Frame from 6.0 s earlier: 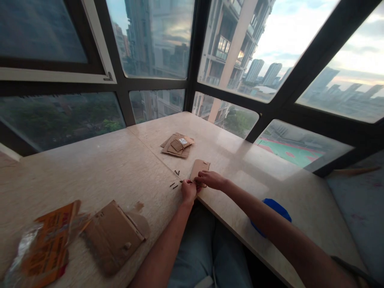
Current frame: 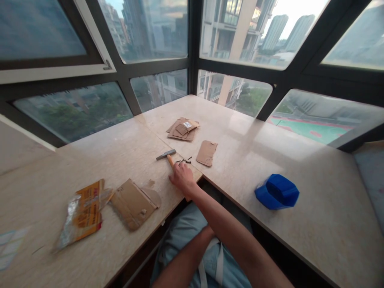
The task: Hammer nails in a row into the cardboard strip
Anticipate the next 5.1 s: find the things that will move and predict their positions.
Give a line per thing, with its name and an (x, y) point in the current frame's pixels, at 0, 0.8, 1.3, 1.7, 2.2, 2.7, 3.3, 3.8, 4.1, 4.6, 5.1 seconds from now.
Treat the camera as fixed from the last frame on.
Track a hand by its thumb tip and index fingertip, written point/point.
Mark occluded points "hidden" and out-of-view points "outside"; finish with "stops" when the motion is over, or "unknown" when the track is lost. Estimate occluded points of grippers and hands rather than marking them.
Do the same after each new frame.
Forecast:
small brown cardboard strip: (206, 153) (206, 153) (206, 153) (209, 151) (224, 147) (283, 174) (286, 179) (276, 182) (273, 182) stops
wooden-handled hammer: (175, 168) (184, 160) (270, 182) (301, 198) (298, 198) (309, 196) (305, 200) (308, 205) (305, 204) (304, 205) (306, 209)
right hand: (170, 175)/(175, 168) (184, 167)/(182, 163) (263, 176)/(258, 167) (292, 187)/(288, 180) (289, 187)/(289, 181) (304, 184)/(303, 179) (303, 188)/(298, 183) (308, 192)/(302, 188) (304, 192)/(299, 189) (301, 193)/(297, 189) (300, 195)/(298, 192)

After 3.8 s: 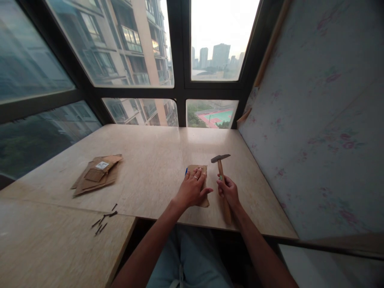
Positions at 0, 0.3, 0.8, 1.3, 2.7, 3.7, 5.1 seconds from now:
wooden-handled hammer: (224, 188) (223, 188) (223, 189) (225, 191) (222, 192) (224, 191) (212, 173)
left hand: (211, 189)/(206, 174) (204, 185)/(201, 176) (163, 188)/(161, 180) (98, 233)/(98, 228) (124, 194)/(126, 195) (192, 168)/(191, 172) (189, 167)/(188, 171)
right hand: (218, 179)/(217, 175) (217, 179)/(217, 177) (216, 181)/(216, 177) (217, 183)/(218, 179) (215, 184)/(216, 181) (218, 179)/(217, 178) (200, 163)/(207, 163)

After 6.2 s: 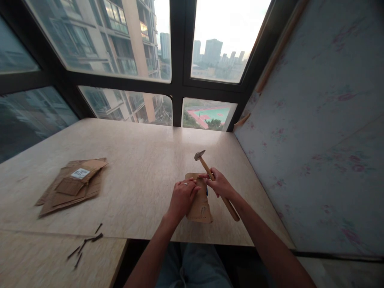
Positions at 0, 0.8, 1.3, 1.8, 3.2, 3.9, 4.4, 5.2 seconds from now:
wooden-handled hammer: (217, 185) (217, 188) (213, 179) (218, 187) (231, 192) (235, 195) (235, 198) (219, 194)
left hand: (199, 187)/(199, 184) (198, 187)/(199, 183) (198, 188)/(199, 186) (199, 185)/(198, 185) (204, 173)/(207, 172) (203, 172)/(207, 170) (203, 172)/(208, 168) (204, 175)/(207, 167)
right hand: (205, 181)/(208, 176) (204, 184)/(208, 177) (202, 178)/(205, 172) (203, 180)/(208, 178) (222, 178)/(226, 181) (225, 183)/(228, 184) (224, 184)/(228, 186) (207, 181)/(214, 180)

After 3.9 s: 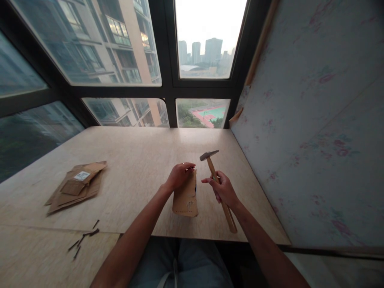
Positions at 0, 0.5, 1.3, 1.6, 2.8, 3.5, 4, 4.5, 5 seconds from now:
wooden-handled hammer: (220, 190) (220, 192) (208, 189) (207, 189) (207, 189) (207, 189) (207, 189) (214, 186) (222, 190)
right hand: (209, 178)/(214, 180) (209, 180)/(214, 181) (195, 178)/(203, 177) (196, 178)/(203, 176) (195, 177)/(203, 176) (195, 177)/(202, 176) (195, 177)/(202, 176) (203, 171)/(207, 174) (206, 178)/(211, 183)

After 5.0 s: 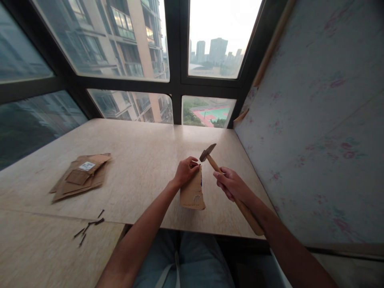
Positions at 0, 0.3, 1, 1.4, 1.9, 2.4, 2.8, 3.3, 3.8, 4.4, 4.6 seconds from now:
wooden-handled hammer: (229, 186) (228, 186) (226, 188) (226, 186) (225, 189) (225, 187) (226, 191) (225, 189) (225, 188) (223, 193) (217, 189)
left hand: (199, 167)/(198, 162) (199, 167)/(197, 164) (199, 168)/(198, 162) (199, 168)/(198, 162) (199, 168)/(199, 162) (198, 167)/(199, 161) (198, 167)/(198, 159) (199, 167)/(199, 162) (199, 167)/(199, 162) (194, 166)/(193, 156) (194, 173)/(190, 161)
right hand: (213, 173)/(218, 179) (213, 173)/(217, 177) (210, 177)/(213, 181) (211, 176)/(214, 180) (210, 177)/(212, 181) (211, 176)/(213, 180) (210, 179)/(211, 182) (211, 176)/(212, 179) (211, 175)/(212, 178) (211, 176)/(214, 180) (205, 174)/(210, 176)

